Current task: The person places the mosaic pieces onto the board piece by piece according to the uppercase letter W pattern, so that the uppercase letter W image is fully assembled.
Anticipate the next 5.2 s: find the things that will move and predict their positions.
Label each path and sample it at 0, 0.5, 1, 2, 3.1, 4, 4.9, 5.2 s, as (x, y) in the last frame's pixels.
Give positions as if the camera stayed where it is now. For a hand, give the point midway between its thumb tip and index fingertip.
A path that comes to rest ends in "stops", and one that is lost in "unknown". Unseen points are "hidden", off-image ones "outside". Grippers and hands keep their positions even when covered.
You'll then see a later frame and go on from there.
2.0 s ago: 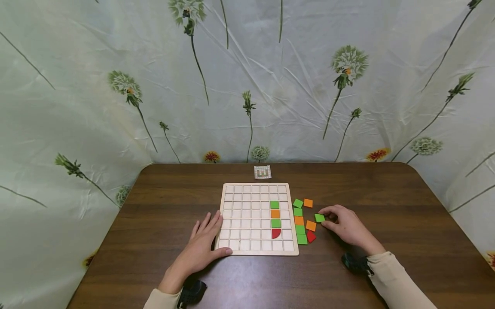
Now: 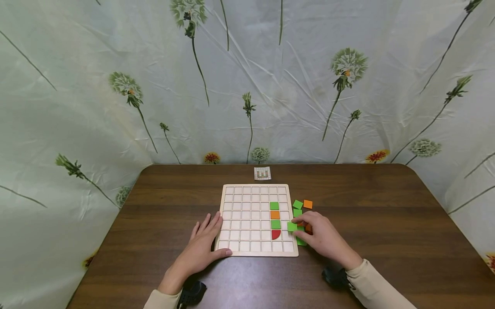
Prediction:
green square tile: (292, 227) (283, 230) (277, 232) (267, 235) stops
right hand: (291, 230) (281, 233) (276, 235) (265, 238) (271, 235) (297, 225) (310, 225) (311, 227)

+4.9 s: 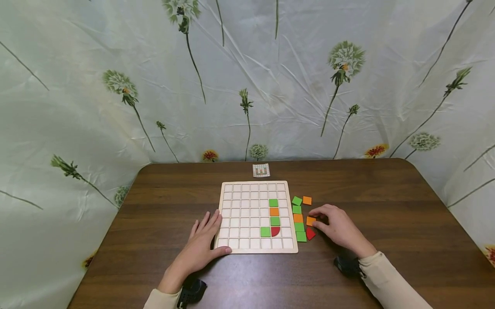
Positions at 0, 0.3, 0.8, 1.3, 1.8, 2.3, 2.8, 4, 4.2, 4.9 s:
orange square tile: (311, 221) (311, 222) (311, 221) (311, 218) (299, 220) (287, 225) (276, 231) (257, 233) stops
right hand: (309, 221) (310, 223) (310, 223) (309, 221) (300, 224) (285, 229) (275, 233) (256, 235) stops

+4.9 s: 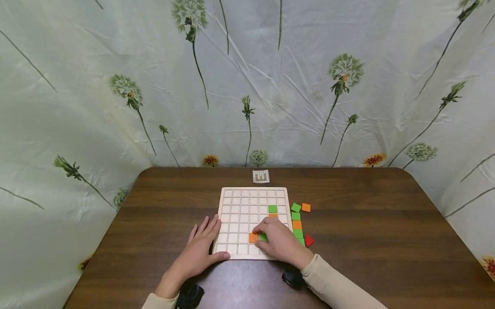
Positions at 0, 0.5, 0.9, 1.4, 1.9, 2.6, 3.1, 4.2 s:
right hand: (252, 239) (262, 236) (280, 226) (295, 220) (296, 217) (301, 218) stops

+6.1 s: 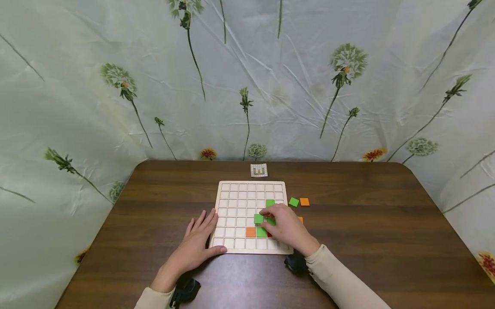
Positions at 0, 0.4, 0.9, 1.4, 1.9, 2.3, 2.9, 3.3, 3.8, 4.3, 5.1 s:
right hand: (258, 221) (253, 222) (250, 223) (250, 222) (252, 221) (264, 213) (290, 203) (302, 199) (307, 200) stops

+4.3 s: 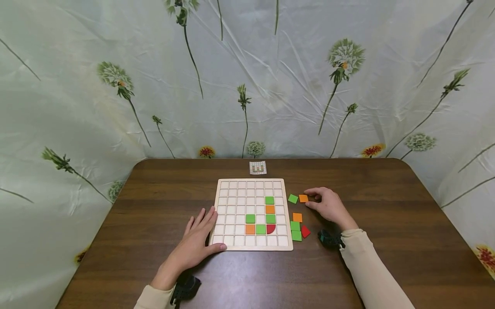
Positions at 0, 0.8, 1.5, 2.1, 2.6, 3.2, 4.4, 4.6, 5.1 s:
orange square tile: (303, 198) (305, 197) (298, 198) (285, 202) (273, 205) (262, 206) (251, 208) stops
right hand: (304, 200) (305, 199) (299, 200) (285, 204) (272, 207) (260, 209) (250, 209) stops

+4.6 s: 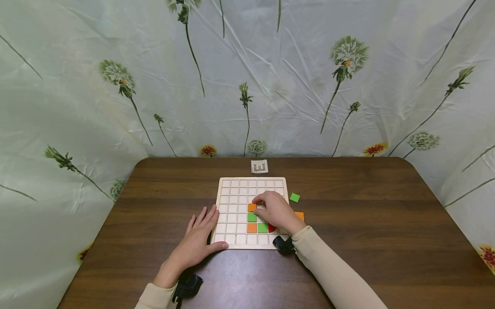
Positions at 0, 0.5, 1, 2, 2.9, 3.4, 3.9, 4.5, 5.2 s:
right hand: (251, 208) (252, 208) (266, 204) (291, 210) (297, 216) (296, 223) stops

